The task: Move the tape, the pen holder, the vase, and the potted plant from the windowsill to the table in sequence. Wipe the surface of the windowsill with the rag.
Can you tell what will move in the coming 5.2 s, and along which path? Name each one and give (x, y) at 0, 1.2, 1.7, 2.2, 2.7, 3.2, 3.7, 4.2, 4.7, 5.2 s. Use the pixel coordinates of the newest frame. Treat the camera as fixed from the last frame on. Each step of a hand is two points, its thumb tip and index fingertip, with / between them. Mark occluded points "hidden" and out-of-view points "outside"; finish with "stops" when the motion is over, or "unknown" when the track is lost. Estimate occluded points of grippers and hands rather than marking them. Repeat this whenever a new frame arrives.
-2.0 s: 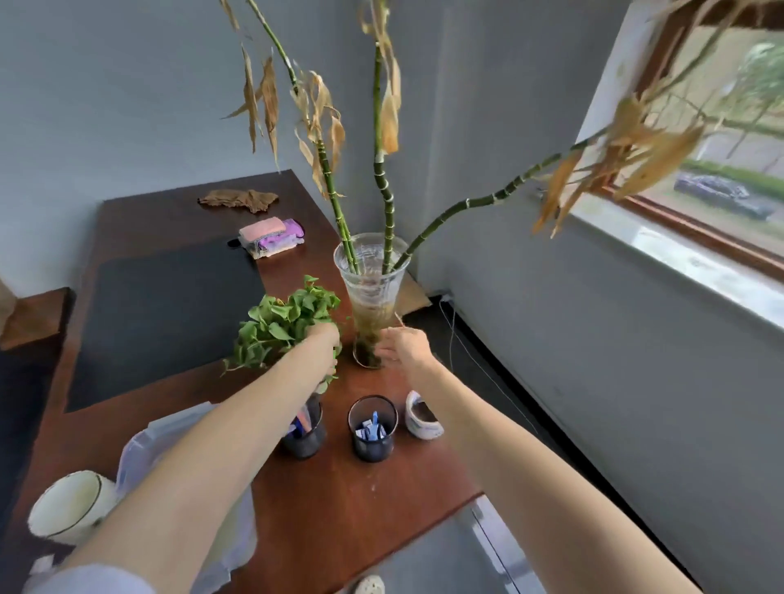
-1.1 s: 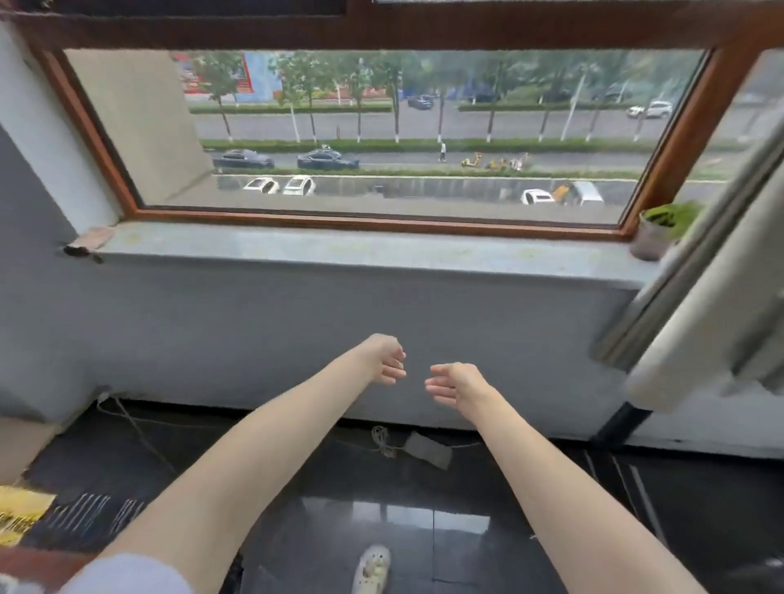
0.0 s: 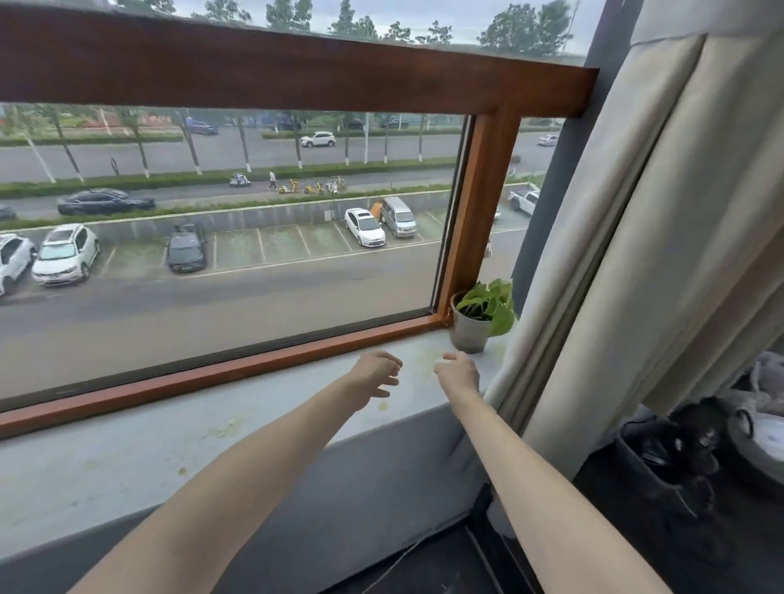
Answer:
small potted plant with broad green leaves: (475, 318) (477, 297) (359, 324) outside hidden hidden hidden hidden hidden hidden
left hand: (395, 369)/(402, 367) (457, 292)/(458, 300) (340, 320)/(343, 333) outside unknown
right hand: (441, 367)/(444, 355) (493, 289)/(494, 291) (389, 308)/(390, 315) outside unknown

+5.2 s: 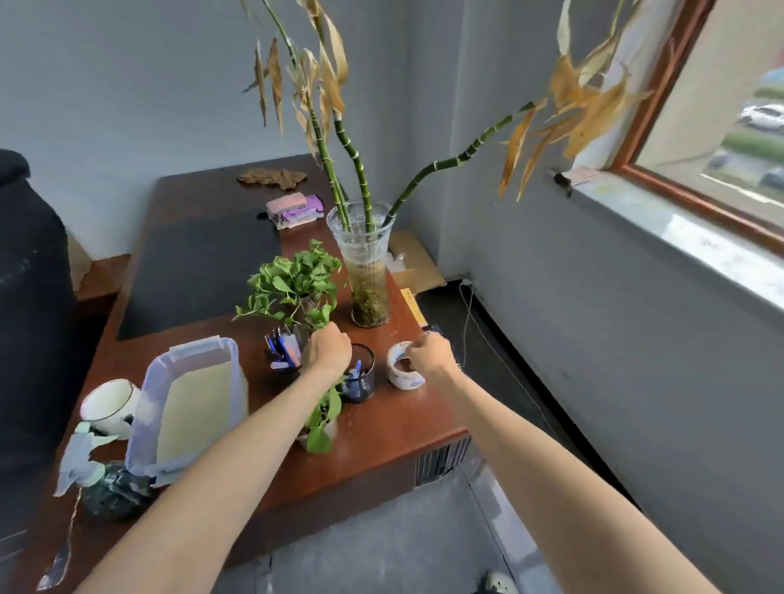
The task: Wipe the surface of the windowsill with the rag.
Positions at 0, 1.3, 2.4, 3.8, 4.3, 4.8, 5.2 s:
pink rag with dark trim: (575, 178) (575, 178) (575, 178) (614, 163) stops
left hand: (338, 333)/(333, 339) (602, 252)/(593, 258) (593, 179)/(592, 183) (611, 156)/(624, 149) (621, 157)/(621, 155) (626, 138)/(634, 158) (623, 128)/(640, 150)
right hand: (417, 355)/(412, 360) (636, 271)/(632, 274) (628, 188)/(621, 195) (623, 158)/(621, 162) (624, 157)/(623, 162) (620, 153)/(619, 160) (631, 148)/(636, 153)

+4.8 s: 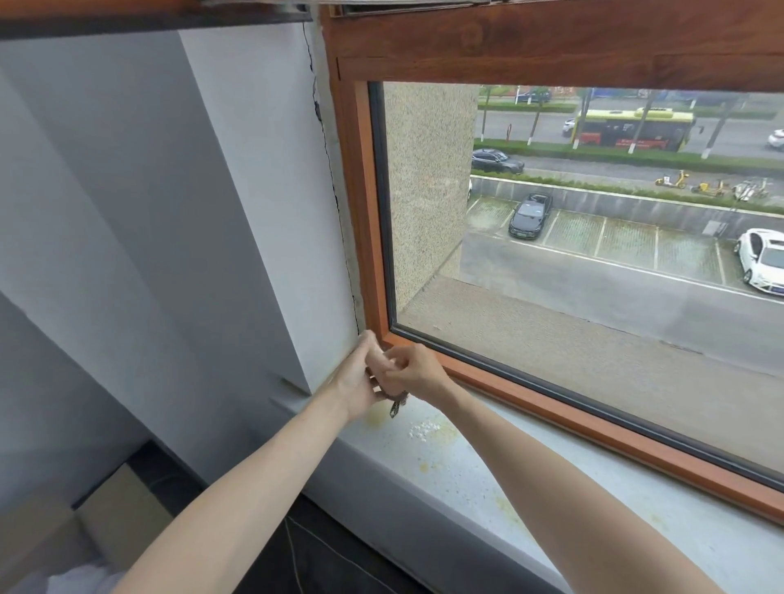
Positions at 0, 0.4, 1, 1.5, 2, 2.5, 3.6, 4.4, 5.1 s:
pink rag with dark trim: (387, 378) (381, 370) (385, 372) (384, 379) (368, 387) (343, 367) (337, 377) (320, 391) (286, 415)
left hand: (372, 330)/(400, 355) (357, 322)/(402, 339) (385, 348)/(410, 351) (389, 361)/(363, 347) (385, 396)/(366, 372) (323, 382)/(331, 350) (307, 393)/(336, 355) (291, 405)/(315, 374) (245, 444)/(275, 400)
right hand: (376, 365)/(380, 371) (388, 354)/(399, 345) (373, 341)/(377, 359) (376, 353)/(377, 357) (368, 362)/(371, 374) (436, 398)/(427, 376) (433, 413)/(410, 368) (420, 409)/(406, 368) (414, 402)/(403, 363)

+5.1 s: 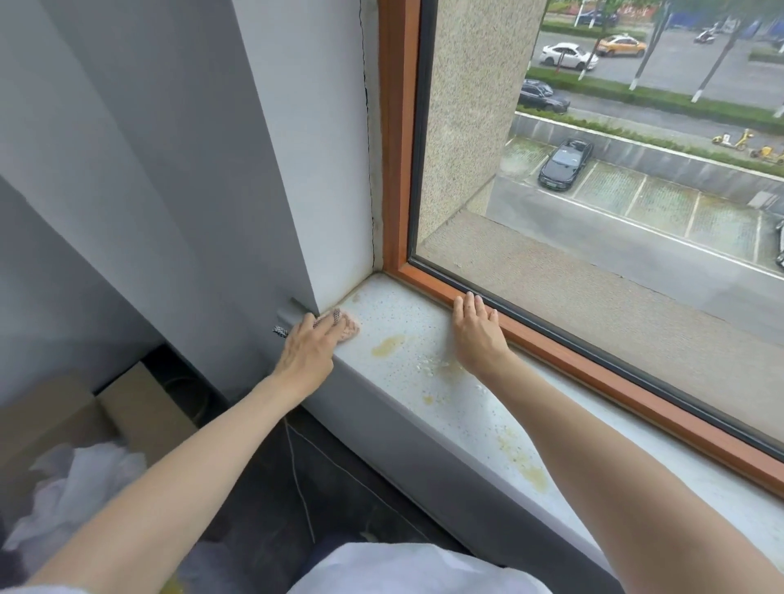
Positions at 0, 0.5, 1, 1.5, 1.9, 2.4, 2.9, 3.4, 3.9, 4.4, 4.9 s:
pink rag with dark trim: (344, 327) (345, 341) (300, 321) (296, 306) (354, 335) (368, 317) (353, 297) (385, 313) (364, 283) (386, 275) (387, 286)
left hand: (312, 347)/(339, 312) (310, 362)/(342, 327) (273, 340)/(296, 310) (280, 312)/(300, 304) (334, 349)/(354, 331) (352, 326)/(364, 309) (343, 308)/(350, 287) (357, 323)/(386, 308) (341, 287)/(372, 266) (362, 281)/(395, 263) (358, 290)/(397, 275)
right hand: (471, 330)/(463, 292) (463, 329)/(463, 291) (463, 323)/(461, 288) (461, 318)/(459, 282) (462, 317)/(456, 279) (471, 311)/(451, 272) (467, 307)/(445, 269) (466, 306)/(438, 270) (456, 301)/(428, 266) (448, 289)/(423, 256) (435, 284)/(413, 253)

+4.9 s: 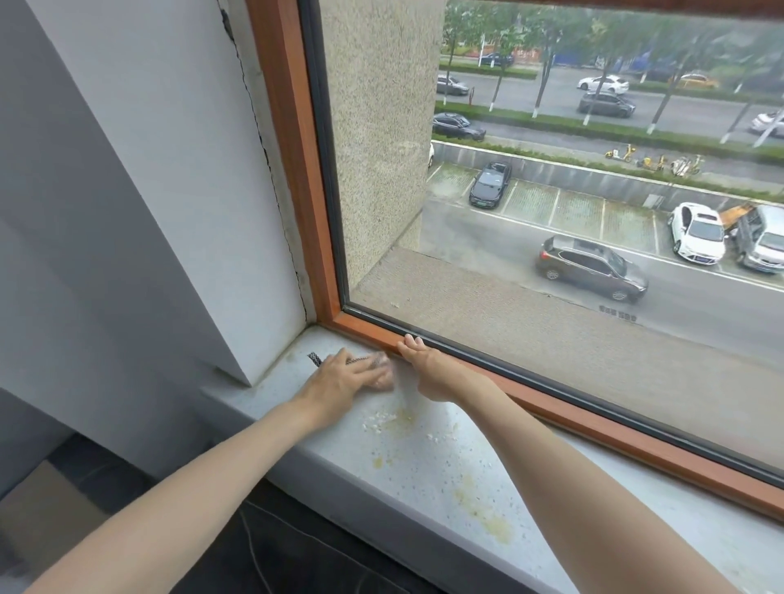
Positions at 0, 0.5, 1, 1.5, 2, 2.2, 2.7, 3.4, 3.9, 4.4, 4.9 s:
pink rag with dark trim: (379, 372) (380, 376) (372, 365) (379, 385) (376, 369) (379, 372) (383, 389) (371, 391) (349, 375) (394, 402) (374, 409)
left hand: (345, 381)/(388, 358) (361, 382)/(395, 367) (349, 376)/(384, 366) (341, 414)/(386, 392) (348, 383)/(390, 370) (348, 374)/(394, 366) (361, 419)/(391, 396) (341, 424)/(379, 389) (320, 430)/(356, 374) (364, 457)/(408, 405) (326, 450)/(378, 410)
right hand: (437, 367)/(403, 331) (424, 364)/(389, 330) (414, 357)/(382, 323) (446, 380)/(409, 333) (450, 377)/(412, 335) (454, 380)/(417, 335) (454, 379)/(421, 332) (455, 374)/(427, 328) (458, 384)/(434, 332) (466, 372)/(440, 329) (460, 368)/(433, 330)

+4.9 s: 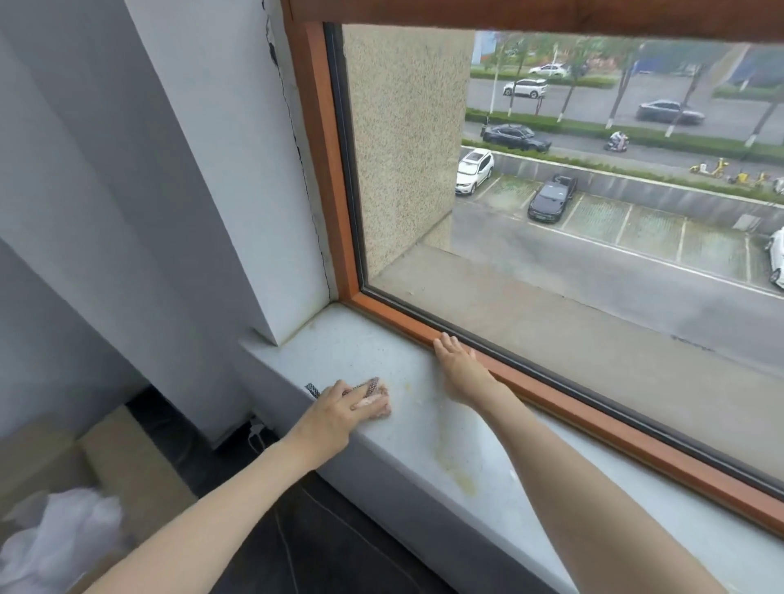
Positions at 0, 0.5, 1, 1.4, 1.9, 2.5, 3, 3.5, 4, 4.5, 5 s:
pink rag with dark trim: (375, 399) (365, 381) (372, 400) (375, 415) (372, 396) (407, 415) (416, 385) (421, 371) (455, 404) (451, 378) (493, 400)
left hand: (327, 430)/(378, 400) (334, 411)/(371, 381) (333, 424)/(379, 401) (333, 427)/(380, 415) (332, 403)/(378, 391) (365, 428)/(411, 412) (383, 382)/(428, 380) (395, 370)/(436, 366) (432, 391)/(473, 396) (417, 376)/(464, 369) (454, 388)/(509, 402)
right hand: (461, 370)/(440, 332) (459, 361)/(438, 327) (446, 356)/(425, 322) (442, 355)/(422, 322) (437, 352)/(417, 323) (442, 356)/(415, 326) (506, 398)/(485, 379) (519, 405)/(504, 390) (524, 401)/(512, 393) (520, 396)/(510, 382) (530, 382)/(522, 378)

